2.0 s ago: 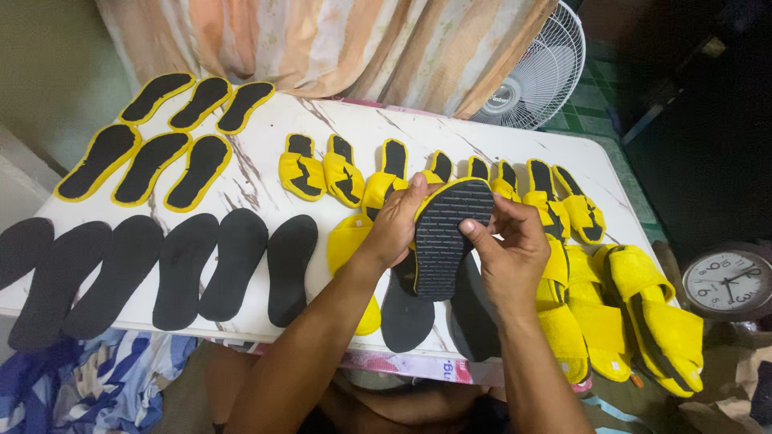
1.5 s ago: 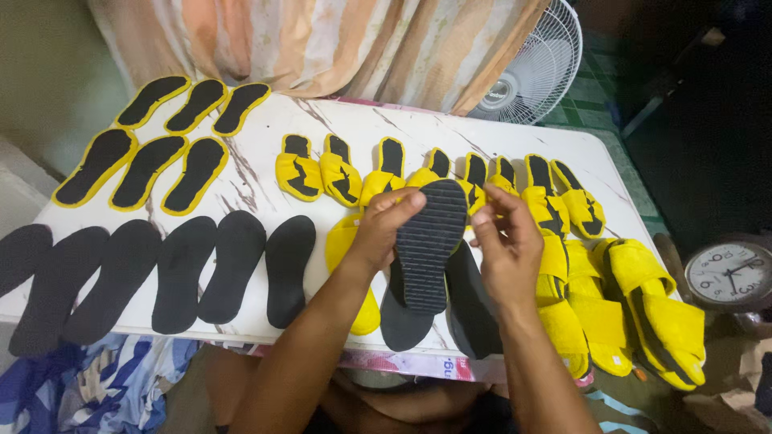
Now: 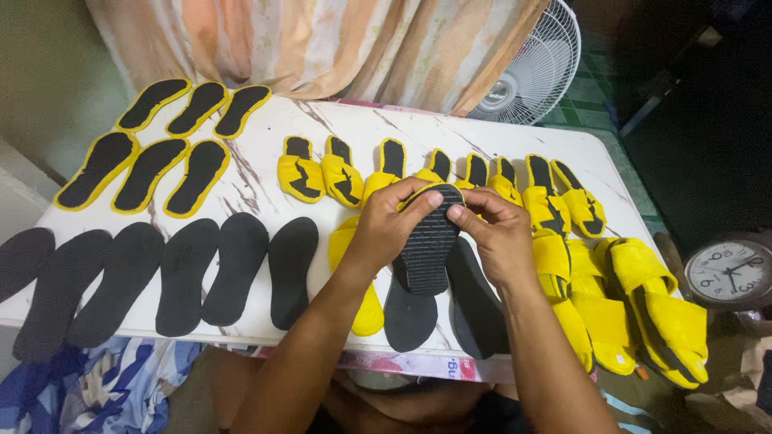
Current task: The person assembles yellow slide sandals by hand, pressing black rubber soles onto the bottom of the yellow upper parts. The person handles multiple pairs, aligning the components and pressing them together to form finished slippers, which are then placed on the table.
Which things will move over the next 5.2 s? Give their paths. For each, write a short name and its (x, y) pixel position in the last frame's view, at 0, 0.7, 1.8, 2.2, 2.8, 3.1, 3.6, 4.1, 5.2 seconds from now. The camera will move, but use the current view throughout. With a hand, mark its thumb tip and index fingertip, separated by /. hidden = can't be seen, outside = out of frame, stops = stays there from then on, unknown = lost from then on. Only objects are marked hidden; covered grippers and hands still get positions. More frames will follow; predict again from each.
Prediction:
yellow slide sandal with black ribbed sole: (428, 239) (424, 238) (424, 224) (438, 191) (447, 188) (442, 190) (449, 175) (439, 183) (448, 179)
left hand: (437, 199)/(441, 198) (437, 199)/(440, 189) (426, 157)/(426, 150) (395, 182)/(394, 166) (433, 212)/(418, 223) (430, 206)/(423, 216) (430, 230)/(435, 220) (427, 236)/(425, 235) (429, 251)/(425, 216)
right hand: (451, 213)/(452, 198) (448, 207)/(450, 195) (440, 231)/(438, 202) (438, 226)/(451, 185) (450, 210)/(461, 185) (450, 209)/(457, 183) (448, 218)/(446, 213) (442, 222)/(444, 219) (441, 240)/(441, 222)

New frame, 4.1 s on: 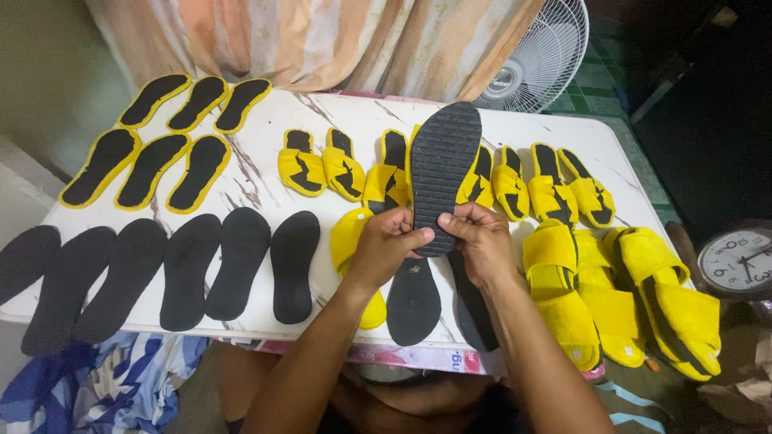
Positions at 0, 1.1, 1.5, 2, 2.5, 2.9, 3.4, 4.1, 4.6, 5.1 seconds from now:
yellow slide sandal with black ribbed sole: (440, 177) (450, 173) (433, 178) (420, 198) (434, 228) (440, 240) (443, 251) (438, 260) (440, 271) (436, 250)
left hand: (429, 231)/(427, 230) (431, 247)/(427, 211) (431, 216)/(420, 181) (420, 223)/(428, 204) (437, 226)/(441, 209) (445, 240)/(445, 217) (429, 214)/(432, 211) (429, 198)/(430, 215) (433, 199)/(442, 214) (442, 245)/(445, 226)
right hand: (444, 217)/(446, 213) (444, 235)/(443, 217) (427, 242)/(441, 198) (454, 230)/(458, 213) (469, 223)/(454, 210) (464, 222)/(455, 218) (485, 215)/(465, 215) (467, 227)/(461, 235) (456, 206)/(460, 230) (452, 224)/(447, 205)

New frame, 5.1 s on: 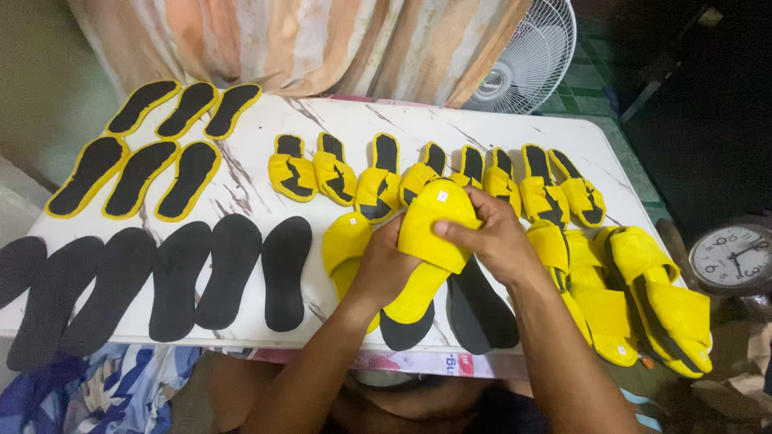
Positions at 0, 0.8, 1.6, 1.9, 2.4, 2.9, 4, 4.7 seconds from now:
yellow slide sandal with black ribbed sole: (428, 247) (460, 247) (444, 244) (444, 246) (439, 275) (444, 258) (388, 279) (325, 294)
yellow slide sandal upper: (350, 268) (350, 268) (350, 268) (350, 268) (350, 268) (350, 261) (319, 258) (303, 257)
left hand: (433, 242)/(436, 223) (434, 288)/(441, 271) (413, 297)/(420, 263) (414, 299)/(418, 265) (410, 332)/(414, 307) (379, 309)/(351, 277) (316, 303)/(296, 280) (297, 308)/(282, 284)
right hand: (443, 221)/(438, 202) (474, 182)/(465, 190) (508, 202)/(469, 194) (498, 209)/(469, 196) (467, 253)/(465, 225) (474, 252)/(480, 223) (429, 258)/(430, 227) (367, 226)/(374, 204)

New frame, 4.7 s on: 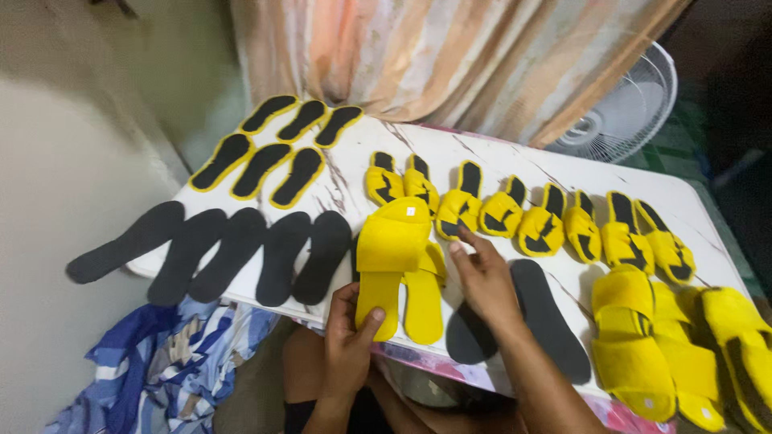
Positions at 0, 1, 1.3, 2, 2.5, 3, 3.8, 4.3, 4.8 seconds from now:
yellow slide sandal upper: (387, 268) (483, 289) (483, 293) (429, 281) (435, 285) (475, 287) (505, 291) stops
black rubber sole: (470, 323) (470, 323) (470, 323) (487, 309) (517, 290) (561, 310) (559, 305) (547, 292) (548, 285)
left hand: (380, 311)/(368, 287) (470, 244)/(482, 227) (480, 250)/(490, 219) (435, 225)/(448, 221) (402, 201)/(458, 219) (470, 213)/(500, 235) (505, 215)/(548, 243) (517, 223)/(562, 253) (514, 222)/(559, 253)
right hand: (452, 249)/(458, 232) (505, 350)/(507, 333) (508, 358)/(506, 336) (456, 302)/(491, 273) (512, 281)/(517, 265) (578, 303)/(563, 282) (539, 328)/(565, 298) (524, 323)/(547, 295) (524, 319)/(546, 290)

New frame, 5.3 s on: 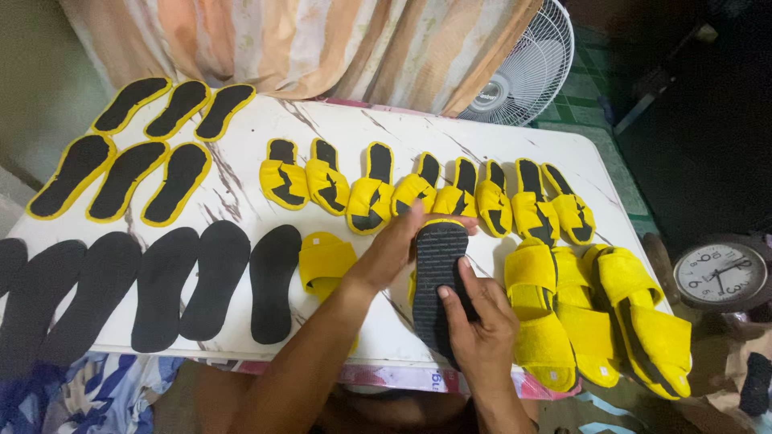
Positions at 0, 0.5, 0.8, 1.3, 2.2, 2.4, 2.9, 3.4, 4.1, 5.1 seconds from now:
yellow slide sandal upper: (415, 283) (420, 288) (418, 287) (435, 226) (417, 225) (407, 236) (408, 246) (404, 254) (411, 262) (411, 264)
black rubber sole: (440, 291) (443, 294) (442, 291) (441, 240) (431, 247) (421, 256) (418, 271) (417, 273) (415, 272) (406, 269)
left hand: (417, 199)/(469, 225) (456, 238)/(457, 236) (449, 231)/(450, 234) (403, 194)/(412, 189) (375, 230)/(395, 206) (391, 208)/(408, 194) (406, 212)/(424, 196) (372, 199)/(430, 204) (420, 234)/(437, 218) (388, 203)/(407, 210)
right hand: (443, 292)/(462, 260) (444, 293)/(462, 259) (440, 295)/(455, 255) (476, 300)/(508, 244) (456, 233)/(467, 198) (441, 252)/(449, 214) (438, 255)/(460, 226) (439, 257)/(460, 232) (436, 263)/(456, 247) (442, 260)/(439, 237)

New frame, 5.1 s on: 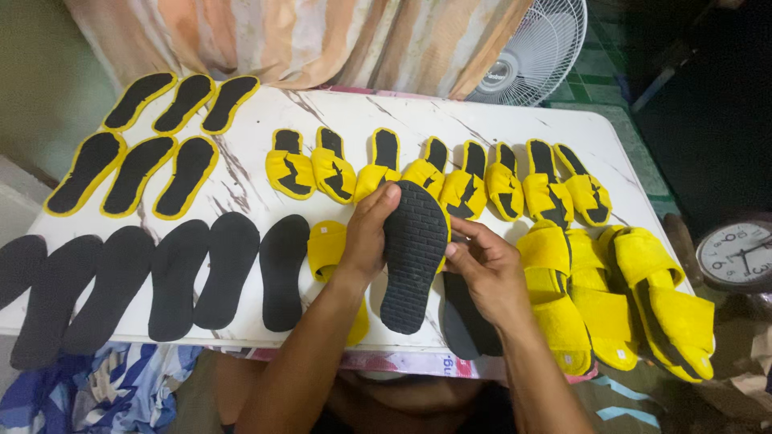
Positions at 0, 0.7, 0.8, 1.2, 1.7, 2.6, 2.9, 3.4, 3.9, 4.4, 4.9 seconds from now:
yellow slide sandal upper: (417, 251) (423, 244) (426, 234) (418, 217) (420, 205) (428, 188) (436, 181) (436, 183) (414, 199) (418, 207) (413, 235)
black rubber sole: (413, 256) (425, 251) (431, 243) (422, 219) (425, 208) (438, 190) (445, 181) (439, 184) (418, 200) (420, 208) (415, 238)
left hand: (392, 189)/(412, 196) (421, 210)/(424, 191) (423, 226)/(423, 203) (410, 220)/(422, 222) (408, 217)/(423, 225) (412, 245)/(415, 238) (413, 249)/(408, 245) (412, 246)/(402, 247) (411, 224)/(408, 223) (410, 224)/(402, 226) (409, 215)/(410, 195)
right hand: (449, 246)/(445, 223) (450, 240)/(460, 230) (460, 227)/(468, 218) (470, 200)/(461, 194) (446, 226)/(441, 225) (443, 231)/(440, 212) (443, 236)/(447, 222) (444, 239)/(452, 228) (444, 225)/(438, 219) (438, 227)/(442, 223) (452, 216)/(447, 198)

